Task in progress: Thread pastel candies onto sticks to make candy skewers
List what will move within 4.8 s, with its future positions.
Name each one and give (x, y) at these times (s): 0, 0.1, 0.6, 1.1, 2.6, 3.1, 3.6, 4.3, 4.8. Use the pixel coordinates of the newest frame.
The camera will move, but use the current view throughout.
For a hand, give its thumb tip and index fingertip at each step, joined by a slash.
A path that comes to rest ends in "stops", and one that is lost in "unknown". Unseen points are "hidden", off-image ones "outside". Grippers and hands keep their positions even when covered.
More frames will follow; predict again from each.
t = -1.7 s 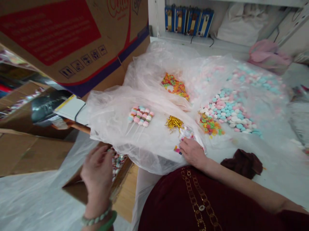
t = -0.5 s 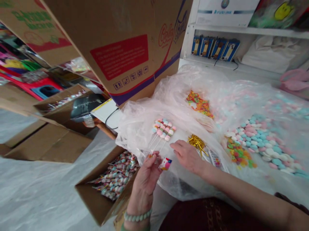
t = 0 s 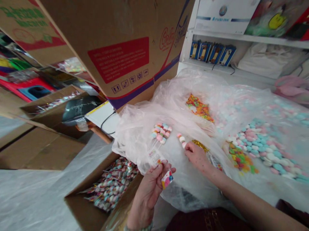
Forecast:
pink and white candy skewer: (182, 141) (183, 141) (186, 142) (174, 152) (176, 133) (161, 116) (170, 108) (173, 111) (167, 114)
clear printed candy wrapper: (161, 169) (163, 168) (163, 158) (168, 161) (154, 161) (159, 157) (156, 159) (158, 160) (159, 160)
left hand: (165, 165)/(165, 163) (166, 163)/(167, 164) (169, 156)/(169, 156) (177, 154)/(176, 156) (154, 156)/(153, 158) (159, 153)/(159, 156) (155, 155)/(157, 158) (158, 155)/(160, 159) (158, 156)/(160, 160)
right hand: (187, 151)/(186, 153) (189, 151)/(190, 152) (193, 154)/(193, 156) (187, 164)/(188, 166) (185, 142)/(186, 143) (168, 124)/(170, 126) (173, 114)/(174, 117) (175, 117)/(174, 119) (171, 119)/(170, 120)

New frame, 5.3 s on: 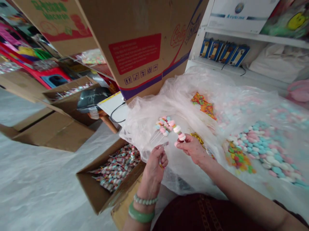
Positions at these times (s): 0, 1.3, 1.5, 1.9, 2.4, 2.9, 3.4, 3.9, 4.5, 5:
pink and white candy skewer: (178, 130) (185, 136) (185, 142) (184, 155) (182, 158) (182, 158) (181, 156) (185, 149) (186, 143) (192, 139)
clear printed candy wrapper: (162, 147) (175, 152) (167, 152) (167, 154) (169, 153) (172, 155) (174, 154) (184, 160) (185, 154) (177, 151)
left hand: (167, 149)/(163, 149) (183, 149)/(181, 147) (174, 145)/(173, 145) (175, 148)/(174, 146) (176, 148)/(175, 147) (178, 149)/(177, 149) (178, 147)/(177, 146) (182, 145)/(186, 145) (186, 147)/(185, 146) (174, 145)/(175, 146)
right hand: (176, 145)/(179, 143) (186, 153)/(184, 151) unknown

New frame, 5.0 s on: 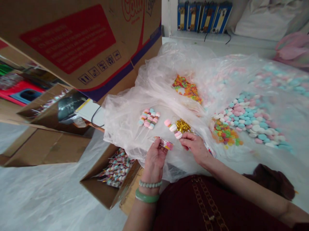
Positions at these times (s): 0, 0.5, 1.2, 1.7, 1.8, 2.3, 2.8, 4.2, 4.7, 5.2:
pink and white candy skewer: (173, 129) (175, 148) (175, 147) (175, 149) (176, 147) (173, 147) (176, 144) (170, 144) (166, 146) (163, 148)
clear printed candy wrapper: (162, 143) (156, 142) (157, 140) (159, 143) (160, 141) (159, 140) (162, 140) (161, 137) (153, 140) (152, 142)
left hand: (159, 138)/(159, 140) (150, 139)/(151, 141) (149, 139)/(150, 139) (156, 137)/(156, 139) (158, 137)/(159, 139) (161, 138)/(161, 139) (166, 139)/(168, 141) (168, 140)/(171, 137) (156, 135)/(158, 134) (154, 136)/(159, 138)
right hand: (180, 142)/(182, 144) (187, 157)/(187, 161) (190, 154)/(187, 158) (188, 155)/(189, 159) (187, 153)/(189, 157) (184, 155)/(185, 160) (187, 151)/(186, 154) (178, 152)/(179, 155) (181, 155)/(179, 154) (177, 160)/(179, 160)

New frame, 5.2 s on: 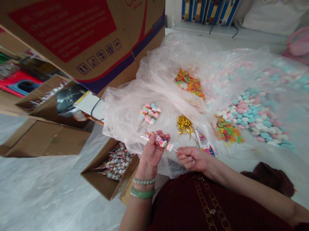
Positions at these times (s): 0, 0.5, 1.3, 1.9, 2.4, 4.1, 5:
pink and white candy skewer: (164, 143) (161, 140) (160, 138) (158, 129) (159, 135) (169, 132) (179, 127)
clear printed candy wrapper: (153, 137) (155, 137) (158, 137) (158, 129) (159, 135) (169, 132) (179, 127)
left hand: (154, 131)/(160, 133) (157, 133)/(163, 134) (156, 130)/(159, 130) (171, 134)/(171, 134) (172, 141)/(176, 144) (169, 144)/(170, 149) (180, 138)/(178, 143)
right hand: (177, 155)/(179, 155) (178, 149)/(178, 154) (174, 149)/(176, 151) (177, 143)/(172, 135) (178, 153)/(171, 156) (191, 132)/(188, 135) (180, 140)/(176, 144)

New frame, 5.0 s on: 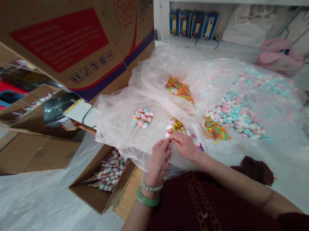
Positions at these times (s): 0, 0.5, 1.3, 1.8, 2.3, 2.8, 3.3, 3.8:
pink and white candy skewer: (170, 128) (174, 128) (171, 130) (177, 129) (180, 165) (158, 124) (152, 161) (79, 177)
clear printed candy wrapper: (170, 128) (174, 128) (171, 130) (177, 129) (180, 165) (158, 124) (153, 160) (79, 177)
gold twist tie: (170, 139) (169, 140) (169, 141) (171, 138) (168, 168) (163, 165) (158, 162) hidden
left hand: (171, 138)/(170, 144) (172, 141)/(172, 146) (170, 140)/(169, 146) (175, 142)/(175, 148) (172, 167)/(171, 169) (158, 138)/(160, 136) (157, 169)/(158, 166) (90, 177)/(80, 177)
right hand: (172, 140)/(168, 144) (173, 142)/(166, 136) (173, 143)/(174, 144) (174, 145)/(177, 145) unknown

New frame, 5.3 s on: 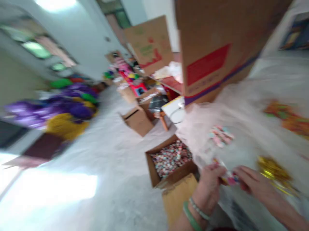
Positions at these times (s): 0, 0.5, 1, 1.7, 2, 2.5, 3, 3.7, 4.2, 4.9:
pink and blue candy skewer: (227, 138) (229, 137) (232, 135) (246, 171) (250, 173) (244, 173) (243, 173) (237, 168) (232, 164) (229, 165)
clear printed candy wrapper: hidden hidden (203, 153) (214, 151) (222, 153) (219, 149) (223, 152) (226, 154) (222, 152) (221, 154)

